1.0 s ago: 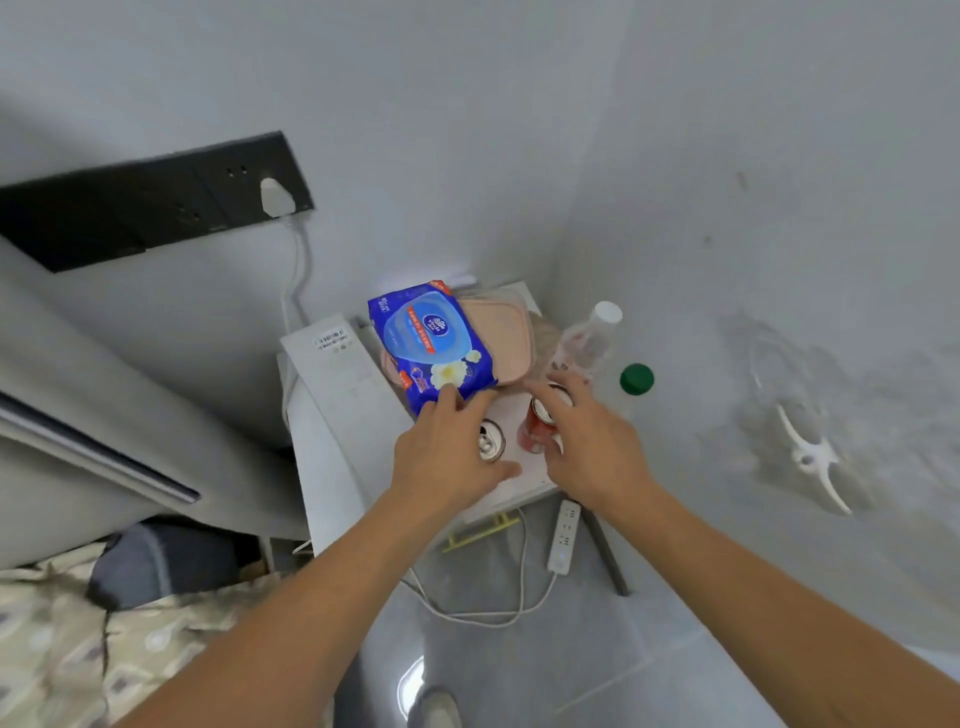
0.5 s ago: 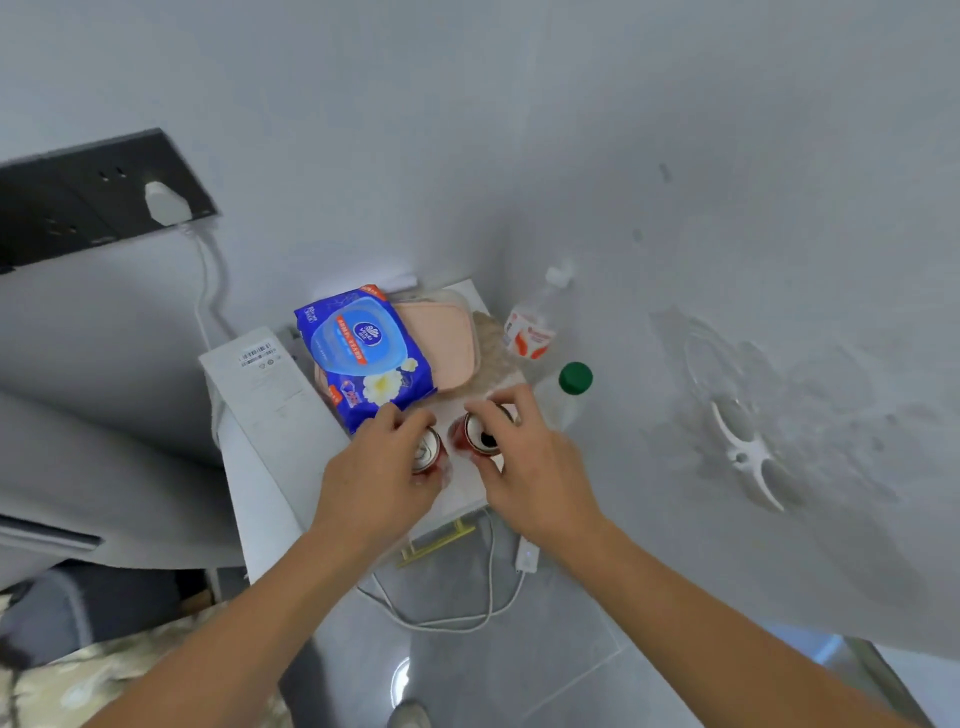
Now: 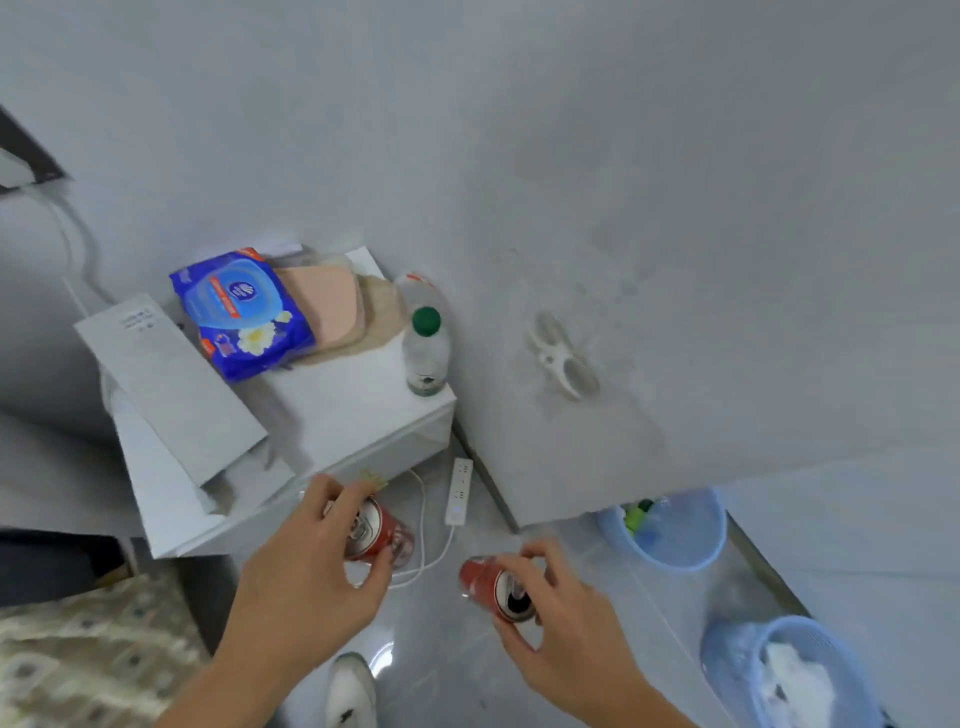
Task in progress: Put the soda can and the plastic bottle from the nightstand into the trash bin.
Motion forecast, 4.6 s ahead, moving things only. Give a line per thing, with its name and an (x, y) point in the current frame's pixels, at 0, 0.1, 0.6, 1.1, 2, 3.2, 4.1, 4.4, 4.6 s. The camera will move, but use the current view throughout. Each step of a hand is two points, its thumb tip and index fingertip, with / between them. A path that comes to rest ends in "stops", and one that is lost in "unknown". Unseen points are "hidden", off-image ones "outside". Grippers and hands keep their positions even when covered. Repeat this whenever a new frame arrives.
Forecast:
red soda can: (377, 533) (427, 581) (682, 592) (653, 515) (652, 532) stops
red soda can: (495, 587) (550, 626) (717, 602) (693, 530) (674, 500) stops
clear bottle with white cap and red label: (420, 297) (420, 297) (420, 297) (420, 297) (420, 297) (431, 315) (461, 541) (791, 725) (806, 607)
clear bottle with green cap: (426, 354) (426, 354) (426, 354) (426, 354) (426, 354) (441, 361) (582, 615) (803, 678) (812, 600)
left hand: (394, 557)/(385, 496) (452, 612)/(440, 546) (745, 624)/(725, 580) (704, 568)/(690, 512) (439, 486)/(419, 475) (422, 271)/(389, 266) (486, 560)/(438, 472) outside/(727, 646) (784, 604)/(753, 566)
right hand: (490, 629)/(491, 568) (554, 674)/(557, 614) (762, 639)/(782, 612) (721, 559)/(737, 534) (485, 506)/(478, 487) (423, 351)/(437, 326) (575, 614)/(590, 571) (805, 670)/(820, 644) (817, 597)/(836, 583)

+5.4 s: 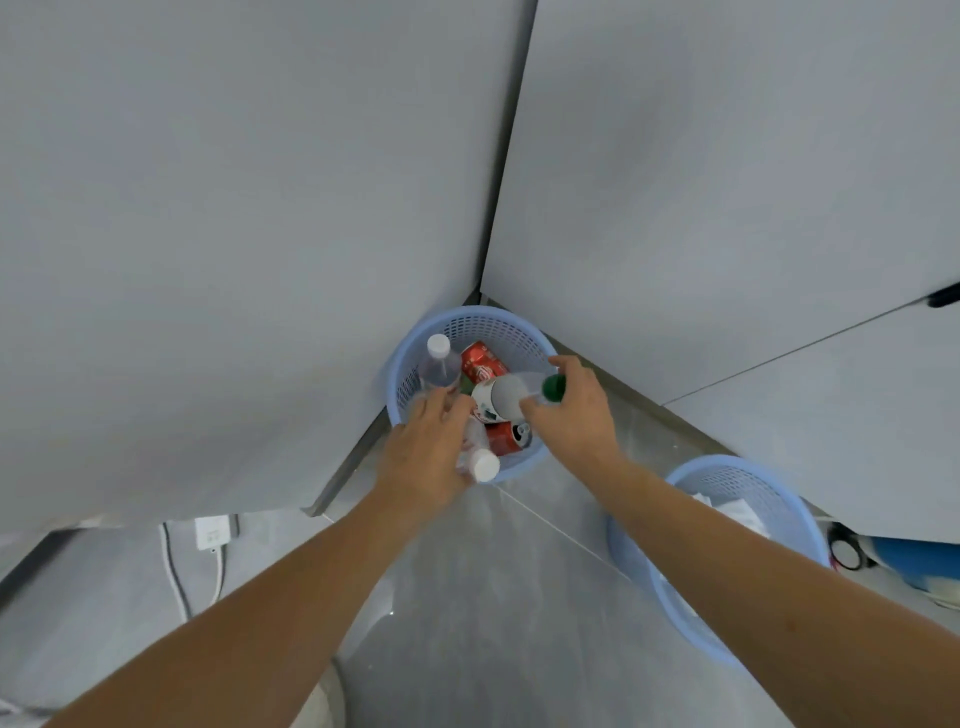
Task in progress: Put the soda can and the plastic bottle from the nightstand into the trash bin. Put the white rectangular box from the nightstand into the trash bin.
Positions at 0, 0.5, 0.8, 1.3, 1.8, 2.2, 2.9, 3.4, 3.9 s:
long white box with barcode: outside outside outside outside outside outside outside outside (828, 632)
long white box with power strip picture: outside outside outside outside outside outside hidden outside (758, 609)
left hand: (472, 481)/(466, 412) (94, 699)/(111, 562) unknown
right hand: (529, 406)/(547, 362) (183, 682)/(142, 652) unknown

